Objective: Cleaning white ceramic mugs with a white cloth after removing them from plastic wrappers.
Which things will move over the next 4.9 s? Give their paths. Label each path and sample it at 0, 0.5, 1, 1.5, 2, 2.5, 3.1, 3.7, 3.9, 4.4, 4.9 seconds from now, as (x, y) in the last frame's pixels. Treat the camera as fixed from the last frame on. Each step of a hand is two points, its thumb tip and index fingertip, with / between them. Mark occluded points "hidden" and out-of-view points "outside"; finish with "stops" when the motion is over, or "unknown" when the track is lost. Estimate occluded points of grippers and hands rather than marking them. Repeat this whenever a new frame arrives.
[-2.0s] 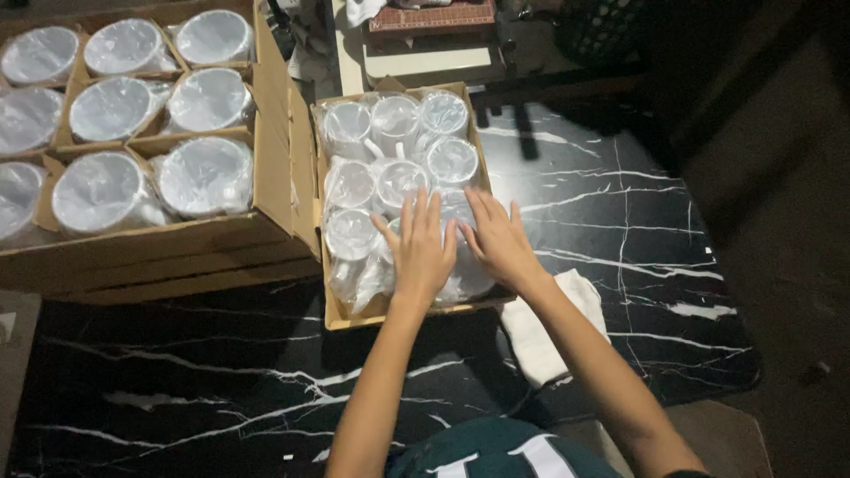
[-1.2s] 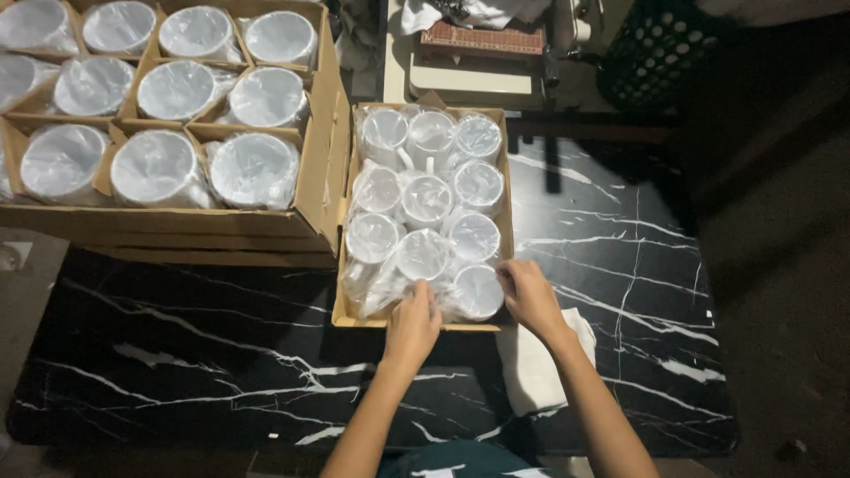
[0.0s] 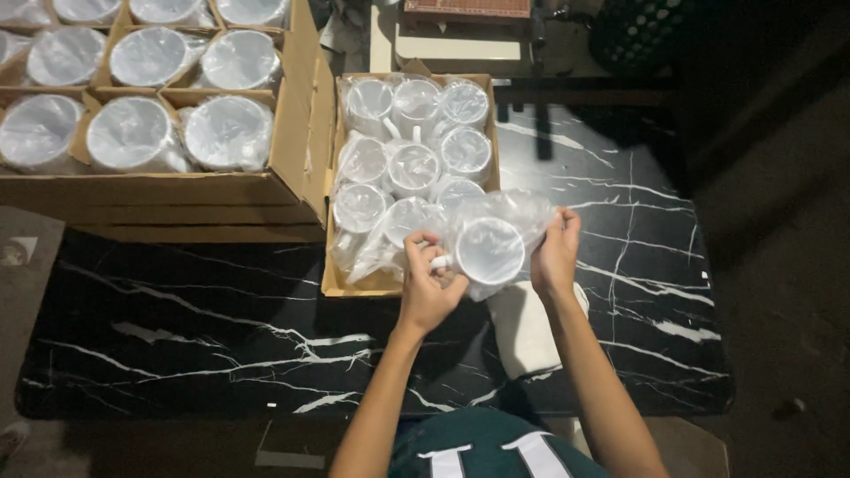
white ceramic mug: (487, 252) (465, 221) (460, 203) (454, 214) (456, 219) (475, 225) (522, 220) (553, 259) (550, 264) (545, 259) (536, 254)
white cloth: (531, 329) (531, 329) (531, 329) (531, 329) (531, 329) (531, 329) (598, 269) (625, 230) (625, 228) (587, 235) (599, 248)
clear plastic wrapper: (511, 223) (541, 219) (465, 264) (460, 269) (454, 265) (488, 244) stops
left hand: (464, 276)/(435, 238) (452, 253)/(416, 216) (453, 242)/(414, 211) (447, 251)/(409, 220) (447, 256)/(410, 226) (452, 259)/(425, 231) (493, 235)/(476, 228) (513, 232)/(502, 233) (512, 212)/(504, 225) (528, 223)/(519, 252) (507, 204)/(509, 212)
right hand: (558, 215)/(554, 207) (566, 220)/(569, 204) (468, 281)/(465, 271) (451, 283)/(450, 278) (458, 283)/(447, 249) (533, 265)/(529, 257) (614, 275)/(609, 260) (577, 224)/(552, 196) (577, 220)/(572, 191) (592, 231)/(604, 214) (614, 240)/(598, 252)

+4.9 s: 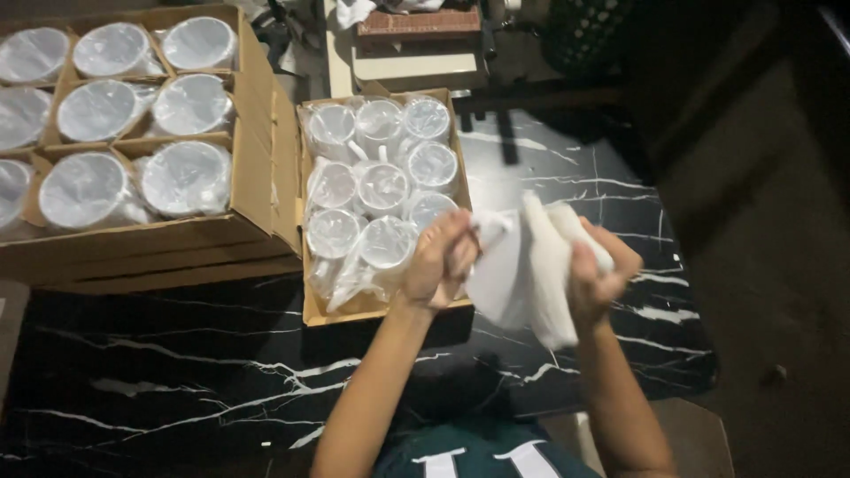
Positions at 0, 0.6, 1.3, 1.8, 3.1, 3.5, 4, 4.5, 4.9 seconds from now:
white ceramic mug: (502, 270) (509, 249) (530, 245) (515, 241) (530, 234) (514, 211) (548, 252) (548, 268) (517, 240)
white cloth: (555, 266) (568, 234) (558, 302) (533, 334) (543, 322) (601, 297) (585, 229) (673, 251) (589, 238)
left hand: (468, 223)/(472, 230) (500, 238)/(534, 235) (494, 227)/(514, 220) (473, 235)/(508, 187) (480, 230)/(473, 213) (470, 211)/(478, 223) (524, 264)/(495, 294) (473, 236)/(493, 250) (446, 228)/(490, 214)
right hand: (575, 249)/(563, 261) (583, 238)/(573, 246) (519, 337)/(510, 292) (540, 315)/(506, 255) (552, 279)/(523, 268) (607, 305)/(608, 284) (566, 249)/(554, 210) (727, 252)/(660, 202) (544, 327)/(545, 277)

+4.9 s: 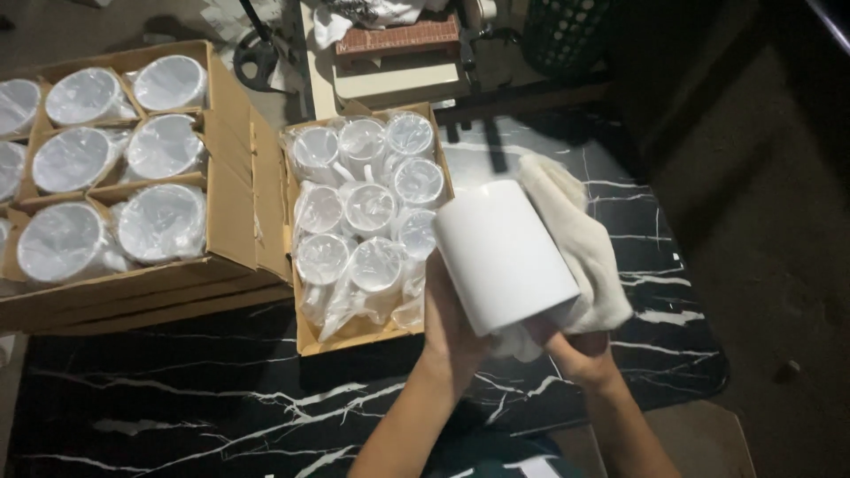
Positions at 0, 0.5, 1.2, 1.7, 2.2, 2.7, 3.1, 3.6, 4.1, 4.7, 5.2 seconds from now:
white ceramic mug: (506, 258) (521, 240) (531, 265) (542, 270) (575, 188) (537, 151) (525, 146) (512, 133) stops
white ceramic mug: (417, 234) (417, 234) (417, 234) (417, 234) (417, 234) (417, 234) (417, 234) (417, 234) (417, 234) (417, 234) (435, 229)
white cloth: (582, 248) (516, 308) (586, 257) (592, 294) (614, 226) (581, 141) (565, 136) (581, 160) (513, 297) (476, 324) (476, 324)
clear plastic wrapper: (416, 238) (416, 238) (416, 238) (416, 238) (416, 238) (416, 238) (416, 238) (416, 238) (416, 238) (416, 238) (434, 233)
left hand: (436, 248)/(481, 230) (447, 268)/(462, 258) (470, 264)/(513, 262) (520, 301)/(542, 300) (538, 229)/(569, 228) (536, 201)/(549, 195) (527, 195)/(543, 190) (515, 211)/(529, 212) (424, 277)/(419, 263) (422, 279)/(410, 258) (423, 269)/(415, 263)
right hand: (544, 340)/(542, 288) (485, 349)/(487, 285) (535, 341)/(532, 295) (534, 347)/(545, 305) (557, 260)/(565, 238) (539, 177)/(544, 163) (529, 174)/(534, 163) (565, 176)/(565, 175) (509, 343)/(530, 285) (439, 267)/(433, 257) (461, 262)/(442, 235)

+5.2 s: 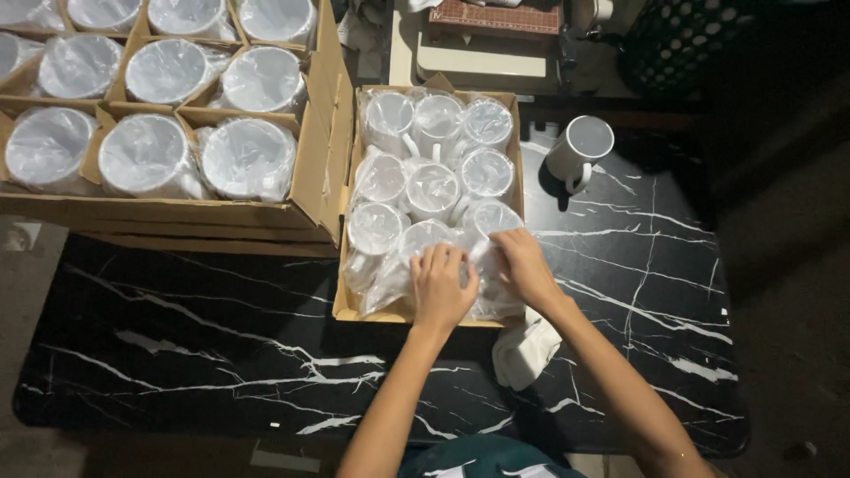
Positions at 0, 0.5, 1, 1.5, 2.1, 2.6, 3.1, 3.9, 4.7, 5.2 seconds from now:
white ceramic mug: (491, 228) (489, 230) (504, 227) (512, 227) (509, 222) (491, 203) (519, 240) (462, 211) (485, 212) (488, 214)
white cloth: (526, 351) (526, 351) (526, 351) (526, 351) (526, 351) (526, 351) (526, 351) (526, 351) (559, 319) (538, 313)
clear plastic wrapper: (491, 295) (491, 295) (491, 295) (491, 295) (491, 295) (491, 295) (475, 373) (477, 261) (457, 265) (457, 265)
clear plastic wrapper: (489, 232) (487, 225) (506, 234) (510, 247) (552, 193) (539, 282) (520, 249) (499, 212) (485, 216) (485, 216)
left hand: (470, 266)/(464, 258) (474, 248)/(468, 233) (474, 244)/(473, 241) (461, 237)/(447, 223) (461, 208)/(455, 230) (443, 212)/(444, 236) (471, 244)/(461, 263) (456, 250)/(443, 271) (470, 232)/(477, 246) (456, 223)/(460, 257)
right hand: (506, 266)/(493, 235) (503, 238)/(501, 220) (551, 198)/(503, 194) (532, 206)/(516, 198) (586, 170)/(559, 162) (552, 315)/(554, 280) (506, 388)/(490, 355) (486, 244)/(480, 220) (525, 267)/(543, 244) (538, 299)/(541, 291)

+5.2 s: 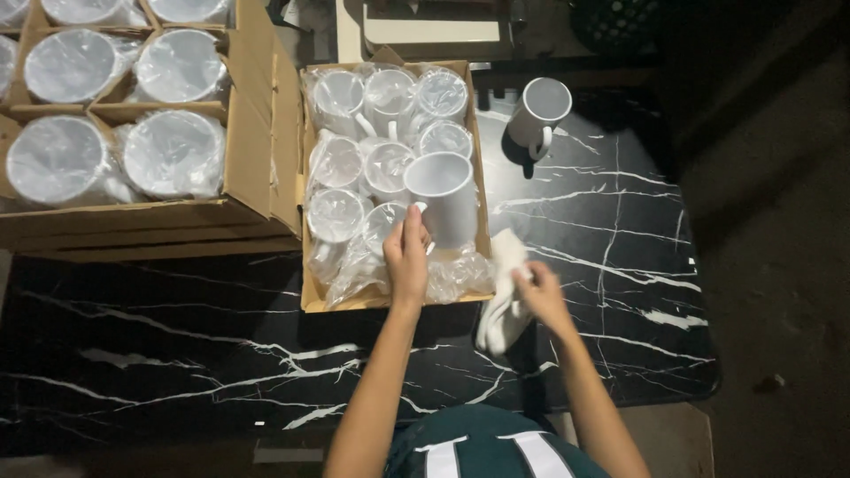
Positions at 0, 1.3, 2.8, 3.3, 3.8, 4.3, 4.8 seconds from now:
white ceramic mug: (441, 198) (511, 236) (491, 232) (494, 234) (487, 230) (493, 221) (522, 242)
white cloth: (503, 292) (550, 227) (616, 251) (640, 172) (576, 269) (546, 217) (570, 192)
left hand: (410, 211)/(418, 245) (482, 232)/(476, 271) (436, 222)/(428, 264) (440, 222)/(432, 261) (433, 218)/(429, 258) (481, 240)/(472, 283) (486, 252)/(473, 293)
right hand: (510, 277)/(513, 269) (584, 227)/(561, 230) (628, 200)/(644, 192) (702, 180)/(695, 173) (581, 250)/(571, 248) (501, 277)/(509, 260) (574, 227)/(556, 232)

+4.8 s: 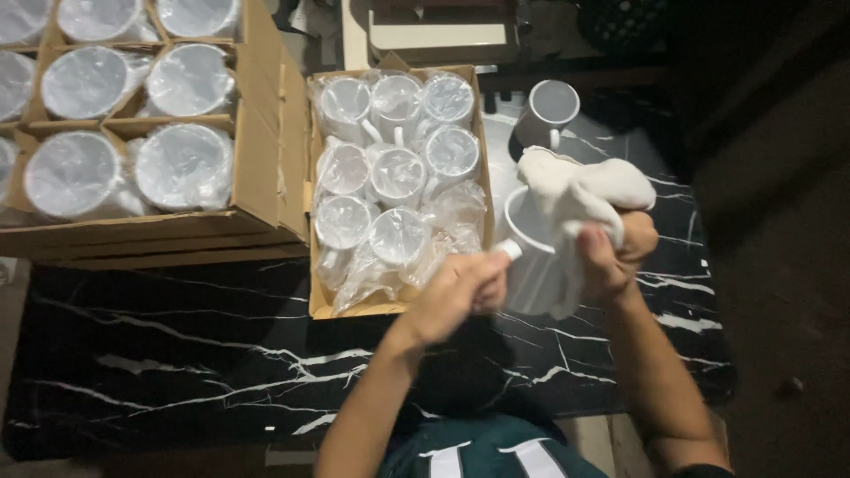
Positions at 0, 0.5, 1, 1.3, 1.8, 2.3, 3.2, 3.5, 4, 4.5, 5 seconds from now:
white ceramic mug: (534, 248) (504, 244) (486, 239) (498, 259) (501, 257) (506, 249) (530, 248) (536, 246) (498, 231) (486, 238) (497, 256)
white cloth: (584, 202) (588, 228) (565, 245) (561, 276) (541, 294) (536, 297) (529, 329) (566, 299) (517, 311) (546, 234) (560, 267)
left hand: (497, 259)/(484, 299) (459, 229)/(483, 215) (451, 229)/(479, 208) (481, 246)/(492, 210) (497, 250)/(493, 206) (515, 247)/(472, 198) (491, 258)/(504, 199) (501, 249)/(480, 216) (508, 246)/(496, 209) (504, 273)/(503, 230) (496, 275)/(491, 225)
right hand: (587, 235)/(568, 239) (604, 211)/(559, 230) (545, 279)/(529, 275) (491, 365)/(486, 308) (491, 338)/(478, 310) (484, 313)/(480, 289) (538, 310)/(522, 265) (506, 310)/(505, 289) (533, 283)/(517, 257) (499, 291)/(506, 263) (601, 257)/(563, 232)

